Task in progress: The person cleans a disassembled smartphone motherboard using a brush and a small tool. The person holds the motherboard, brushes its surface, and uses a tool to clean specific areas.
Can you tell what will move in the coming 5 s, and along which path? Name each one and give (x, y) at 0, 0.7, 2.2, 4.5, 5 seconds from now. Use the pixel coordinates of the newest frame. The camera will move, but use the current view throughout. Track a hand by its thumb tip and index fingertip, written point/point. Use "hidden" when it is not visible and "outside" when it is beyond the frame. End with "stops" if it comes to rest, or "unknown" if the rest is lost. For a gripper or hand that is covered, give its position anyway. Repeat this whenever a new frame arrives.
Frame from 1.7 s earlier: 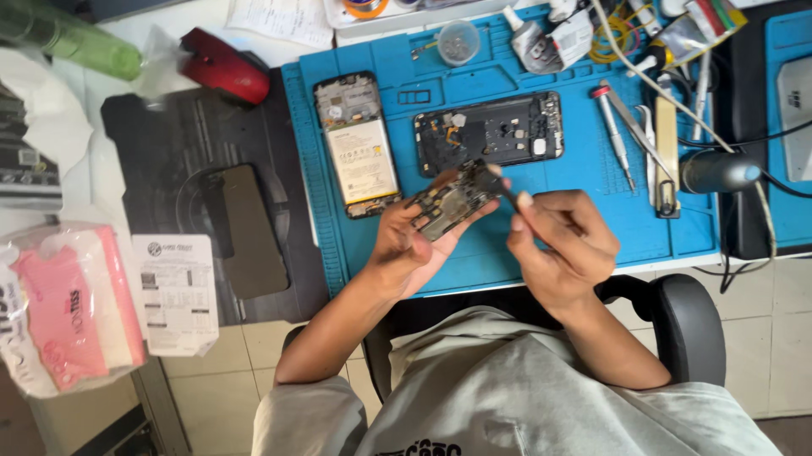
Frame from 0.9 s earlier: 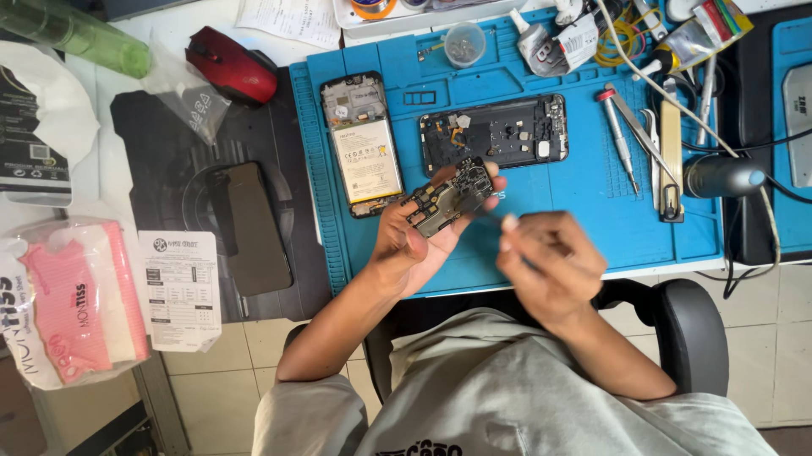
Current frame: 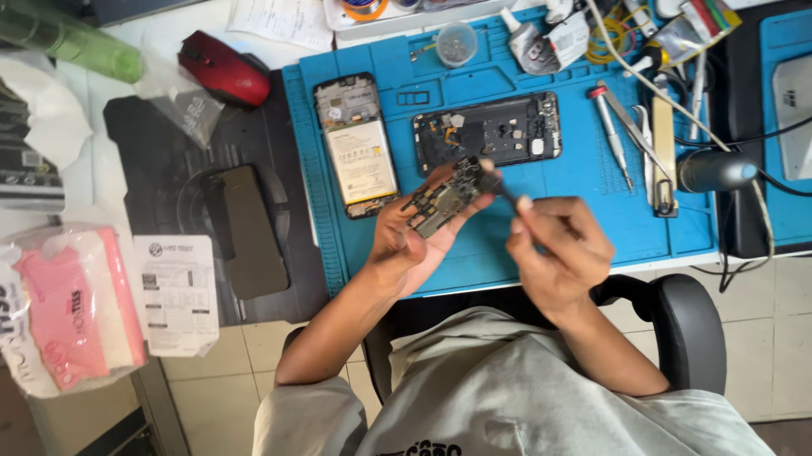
smartphone motherboard: (445, 199) (452, 202) (488, 190) (436, 197) (432, 195)
black and red toothbrush: (510, 196) (508, 194) (576, 123) hidden hidden
left hand: (412, 243)/(467, 170) (420, 247)/(470, 192) (451, 225)/(458, 162) (378, 218)/(464, 166) (377, 214)/(459, 160)
right hand: (507, 225)/(518, 206) (513, 216)/(525, 194) (526, 173)/(526, 177) unknown

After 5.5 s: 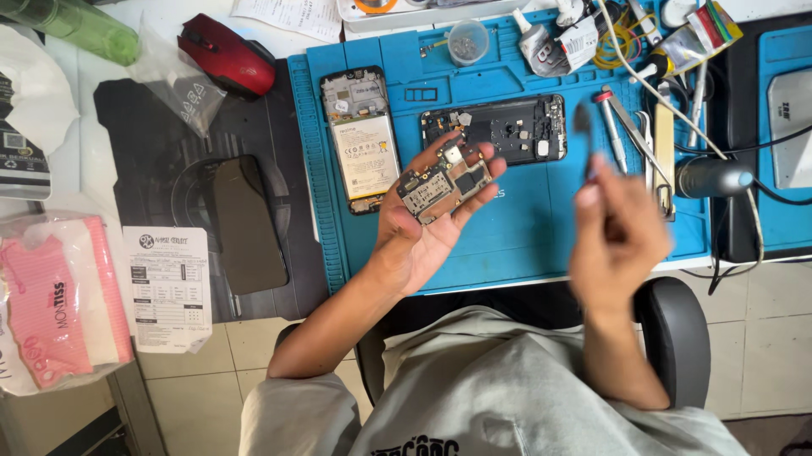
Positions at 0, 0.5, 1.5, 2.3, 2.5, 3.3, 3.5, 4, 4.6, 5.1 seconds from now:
smartphone motherboard: (445, 181) (445, 180) (450, 186) (452, 187) (454, 187) (451, 185) (438, 170) (451, 187) (459, 193) (463, 191)
black and red toothbrush: (589, 152) (485, 220) (488, 220) (472, 228) (475, 223) (465, 234) (460, 233) (479, 213) (480, 200) (478, 203)
left hand: (396, 221)/(456, 138) (400, 224)/(451, 136) (404, 228)/(459, 141) (415, 232)/(461, 135) (417, 230)/(462, 132) (419, 233)/(459, 129) (415, 230)/(443, 124) (417, 235)/(463, 138) (431, 235)/(475, 144) (429, 230)/(482, 164)
right hand: (592, 181)/(601, 156) (504, 229)/(510, 209) (504, 231)/(512, 212) (494, 235)/(499, 212) (495, 234)/(500, 211) (483, 244)/(485, 220) (481, 241)/(482, 220) (492, 227)/(497, 203) (490, 232)/(493, 209) (488, 229)/(490, 205)

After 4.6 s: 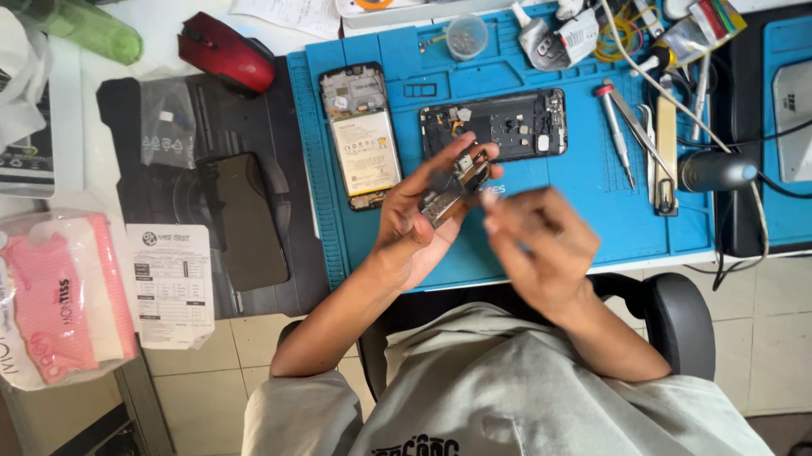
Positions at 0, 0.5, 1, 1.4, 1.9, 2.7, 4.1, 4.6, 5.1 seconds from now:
smartphone motherboard: (453, 187) (457, 185) (462, 187) (454, 190) (452, 194) (460, 201) (442, 180) (435, 177) (433, 174)
black and red toothbrush: (476, 194) (473, 197) (459, 216) (480, 191) (512, 175) (503, 186) (509, 180) (506, 187) (500, 193)
left hand: (423, 230)/(471, 137) (422, 224)/(477, 157) (425, 227)/(482, 154) (419, 225)/(473, 155) (412, 232)/(467, 166) (421, 240)/(469, 183) (409, 218)/(463, 159) (396, 210)/(451, 145) (390, 199)/(453, 144)
right hand: (486, 227)/(489, 204) (484, 224)/(485, 200) (482, 229)/(483, 203) (485, 226)/(488, 200) (507, 206)/(513, 186) (514, 207)/(520, 185) (508, 212)/(517, 190) stops

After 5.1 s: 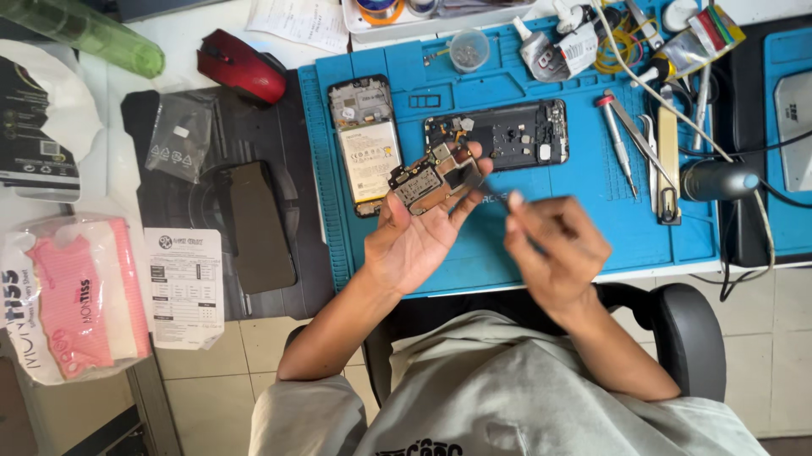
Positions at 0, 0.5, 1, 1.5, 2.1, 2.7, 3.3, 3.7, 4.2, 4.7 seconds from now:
smartphone motherboard: (431, 177) (433, 177) (439, 177) (426, 174) (427, 162) (417, 160) (428, 168) (433, 181) (439, 177) (453, 181)
black and red toothbrush: (499, 196) (492, 204) (496, 191) (489, 194) (499, 174) (455, 213) (487, 186) (496, 203) (485, 203) (466, 221)
left hand: (390, 201)/(452, 148) (390, 202)/(453, 146) (396, 209)/(458, 146) (380, 209)/(439, 138) (386, 198)/(448, 128) (382, 209)/(427, 108) (394, 228)/(440, 120) (385, 221)/(453, 134) (397, 222)/(461, 137) (409, 227)/(471, 140)
right hand: (507, 216)/(517, 192) (504, 219)/(514, 196) (506, 211)/(514, 189) (506, 214)/(513, 194) (499, 206)/(504, 183) (471, 220)/(473, 197) (493, 212)/(498, 188) (510, 206)/(518, 186) (498, 211)/(506, 188) (484, 222)/(490, 200)

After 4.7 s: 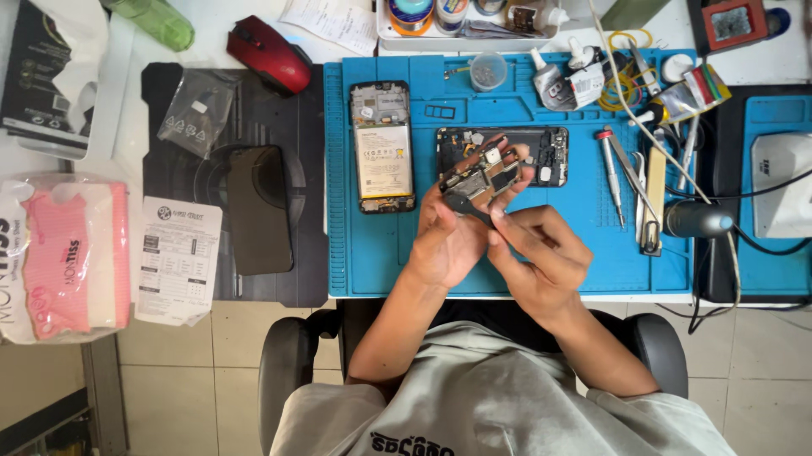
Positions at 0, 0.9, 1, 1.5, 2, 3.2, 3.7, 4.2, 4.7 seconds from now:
smartphone motherboard: (482, 176) (494, 129) (502, 128) (500, 135) (505, 143) (533, 166) (534, 137) (551, 132) (517, 106)
black and red toothbrush: (485, 218) (517, 167) (536, 147) (528, 160) (538, 160) (582, 160) (626, 169) (662, 81) (775, 259)
left hand: (441, 209)/(499, 144) (448, 161)/(520, 108) (450, 167)/(521, 101) (451, 178)/(521, 100) (447, 172)/(530, 110) (486, 205)/(544, 153) (557, 169)/(507, 84) (519, 150)/(509, 119) (484, 121)/(476, 100)
right hand: (501, 222)/(510, 200) (519, 192)/(530, 163) (525, 182)/(536, 155) (517, 189)/(530, 163) (531, 187)/(544, 164) (575, 178)/(590, 156) (565, 184)/(577, 148) (599, 125)/(599, 135) (717, 318)/(587, 272)

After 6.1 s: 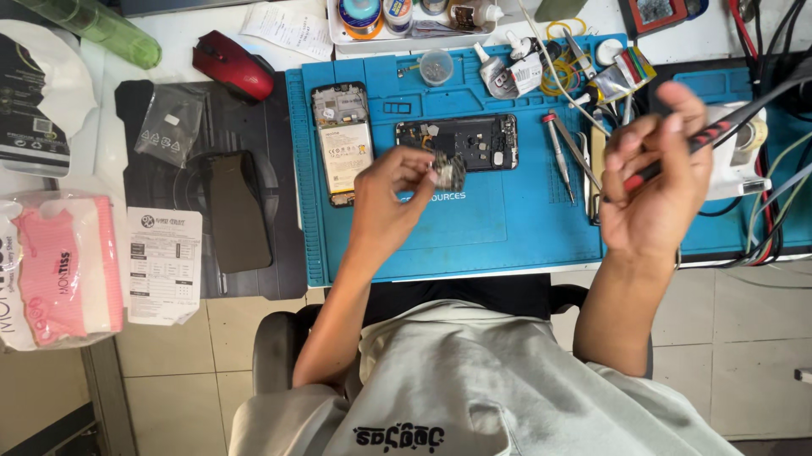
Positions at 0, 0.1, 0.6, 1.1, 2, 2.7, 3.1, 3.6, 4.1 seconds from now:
smartphone motherboard: (447, 172) (449, 186) (452, 204) stops
black and red toothbrush: (721, 128) (690, 128) (606, 120) (664, 28) outside outside (651, 1) (467, 133) (510, 151)
small narrow circuit board: hidden hidden hidden hidden (503, 135) (454, 82) (433, 75) (451, 86) (454, 92)
left hand: (434, 174)/(430, 157) (436, 192)/(432, 178) (476, 162)/(465, 148) (489, 136)/(488, 114) (507, 143)/(508, 132) (448, 102)/(445, 73) (425, 94)/(423, 68) (436, 108)/(430, 77) (441, 118)/(424, 91)
right hand: (680, 113)/(669, 95) (639, 122)/(635, 109) (566, 143)/(574, 128) (665, 43)/(665, 13) (631, 1)/outside (599, 1)/outside (655, 25)/outside (480, 155)/(482, 128) (508, 171)/(517, 146)

